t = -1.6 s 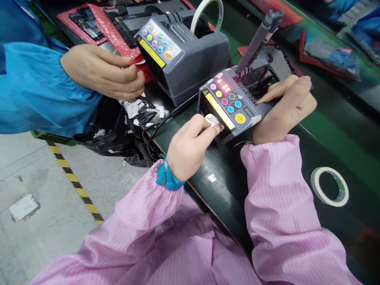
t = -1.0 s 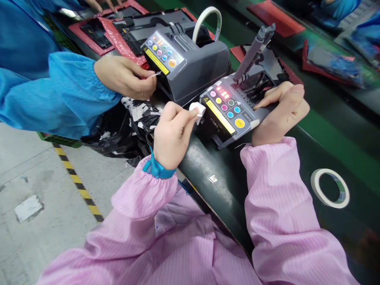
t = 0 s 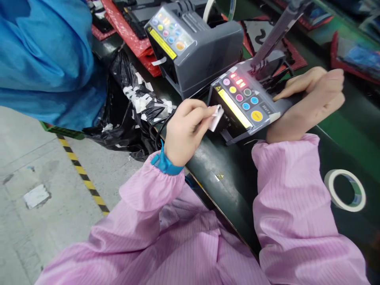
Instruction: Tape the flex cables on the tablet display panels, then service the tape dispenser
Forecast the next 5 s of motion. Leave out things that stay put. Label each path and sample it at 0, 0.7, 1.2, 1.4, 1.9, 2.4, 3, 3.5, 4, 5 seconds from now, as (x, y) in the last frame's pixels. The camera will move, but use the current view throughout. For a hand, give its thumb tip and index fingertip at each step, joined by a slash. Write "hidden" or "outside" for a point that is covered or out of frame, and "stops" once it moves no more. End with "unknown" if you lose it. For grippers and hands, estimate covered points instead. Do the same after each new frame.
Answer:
white cleaning wipe: (216, 117) (220, 125) (217, 111) (219, 115) (208, 97) (215, 133) hidden hidden hidden (206, 146)
black tweezers: hidden hidden hidden hidden hidden hidden (187, 156) (186, 166) (202, 183) (185, 128)
left hand: (213, 119)/(215, 118) (232, 137)/(235, 137) (224, 124)/(230, 125) (229, 131)/(233, 130) (208, 109)/(212, 107) (197, 150)/(204, 153) (192, 162)/(190, 153) (225, 178)/(208, 160) (211, 177)/(217, 162) (204, 136)/(199, 124)
right hand: (360, 70)/(273, 103) (378, 73)/(273, 105) outside/(276, 107) outside/(275, 105) (369, 71)/(274, 104) (330, 68)/(274, 102) (236, 142)/(231, 145) (241, 150)/(238, 149) (245, 134)/(234, 126) (288, 102)/(277, 102)

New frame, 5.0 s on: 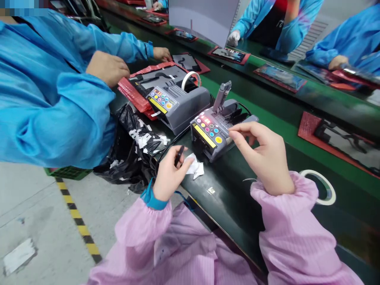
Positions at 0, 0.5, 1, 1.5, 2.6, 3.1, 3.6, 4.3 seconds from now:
white cleaning wipe: (194, 166) (195, 145) (201, 142) (194, 136) (196, 170) hidden hidden hidden
black tweezers: (179, 155) (180, 141) hidden hidden (173, 169) (131, 148) (181, 158) (231, 169)
left hand: (194, 160)/(190, 151) (194, 141)/(189, 141) (200, 148)/(205, 144) (191, 142)/(200, 138) (195, 167)/(191, 166) (142, 139)/(165, 150) unknown
right hand: (234, 133)/(230, 133) (232, 127)/(227, 123) (233, 125)/(221, 127) (234, 125)/(222, 128) (211, 155)/(208, 137) unknown

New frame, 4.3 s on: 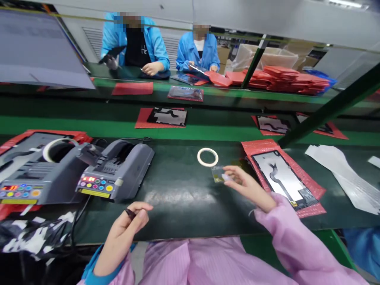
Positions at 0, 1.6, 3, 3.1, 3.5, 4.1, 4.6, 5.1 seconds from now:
grey tape dispenser: (116, 170) (116, 170) (111, 173) (110, 173) (103, 171) stops
white tape roll: (208, 157) (208, 157) (208, 157) (208, 157) (206, 159) (179, 163) (174, 182) (176, 173)
black tweezers: (131, 214) (26, 268) (192, 200) (187, 196) (187, 190) (187, 190) (187, 190) hidden
left hand: (145, 210)/(149, 210) (42, 263)/(61, 235) (138, 185)/(78, 192) unknown
right hand: (222, 181)/(221, 171) outside (188, 198)/(185, 201) (185, 196)/(180, 198) (204, 167)/(203, 167) (188, 157)/(186, 165) (184, 199)/(174, 178) (183, 167)/(179, 170)

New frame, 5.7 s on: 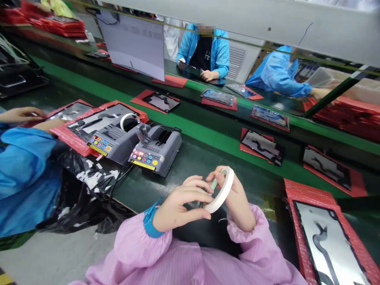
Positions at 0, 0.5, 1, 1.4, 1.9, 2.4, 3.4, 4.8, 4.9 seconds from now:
white tape roll: (218, 190) (211, 188) (215, 198) (215, 195) (225, 195) (225, 209) (217, 203) (182, 148) (175, 141)
left hand: (214, 221)/(215, 211) (215, 210)/(214, 207) (214, 221)/(221, 212) (215, 225)/(222, 215) (212, 214)/(221, 215) (213, 238)/(218, 210) (214, 228)/(209, 220) (152, 155)/(149, 168) (148, 148)/(141, 165)
right hand: (216, 173)/(214, 177) (202, 189)/(207, 169) (214, 178)/(209, 181) (210, 176)/(207, 182) (228, 179)/(224, 175) (233, 191)/(227, 189) (226, 189)/(218, 189) (195, 156)/(195, 137) (185, 154)/(184, 130)

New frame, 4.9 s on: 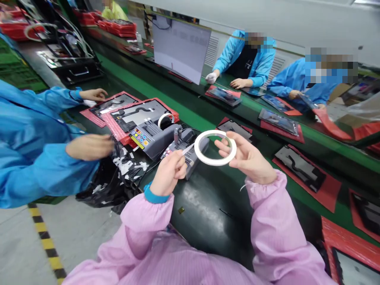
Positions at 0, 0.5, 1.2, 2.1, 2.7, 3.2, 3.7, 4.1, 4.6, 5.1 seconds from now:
white tape roll: (215, 148) (208, 126) (197, 132) (199, 132) (197, 135) stops
left hand: (188, 150)/(178, 164) (182, 147)/(172, 158) (177, 155)/(177, 158) (172, 151)/(173, 155) (169, 147)/(168, 146) (166, 156)/(180, 139) (170, 157)/(185, 150) (181, 151)/(182, 153) (169, 147)/(172, 140) (155, 156)/(160, 157)
right hand: (227, 165)/(225, 138) (208, 122)/(214, 126) (192, 138)/(198, 132) (192, 146)/(189, 148) (187, 154)/(184, 157) (190, 190)/(176, 194) (201, 157)/(195, 141) (192, 165)/(201, 147) (179, 163)/(199, 146) (180, 162)/(200, 146)

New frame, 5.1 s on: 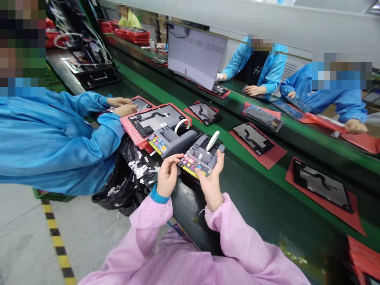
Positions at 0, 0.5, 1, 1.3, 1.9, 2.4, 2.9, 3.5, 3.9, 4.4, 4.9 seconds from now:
grey tape dispenser: (201, 158) (201, 161) (203, 165) stops
white tape roll: (213, 142) (213, 141) (217, 143) (221, 146) stops
left hand: (176, 162)/(179, 162) (180, 187)/(177, 178) (184, 190)/(183, 181) (186, 192)/(184, 182) (185, 186)/(186, 184) (186, 172)/(189, 182) (193, 184)/(190, 187) (187, 185)/(185, 191) (136, 186)/(137, 188) (134, 166)/(132, 169) (157, 174)/(160, 166)
right hand: (198, 168)/(218, 152) (199, 169)/(224, 152) (202, 171)/(225, 153) (202, 172)/(225, 156) (200, 174)/(225, 159) (199, 175)/(223, 159) (208, 175)/(228, 160) (203, 179)/(228, 163) (202, 181)/(222, 163) (201, 181)/(219, 164) (199, 175)/(223, 159)

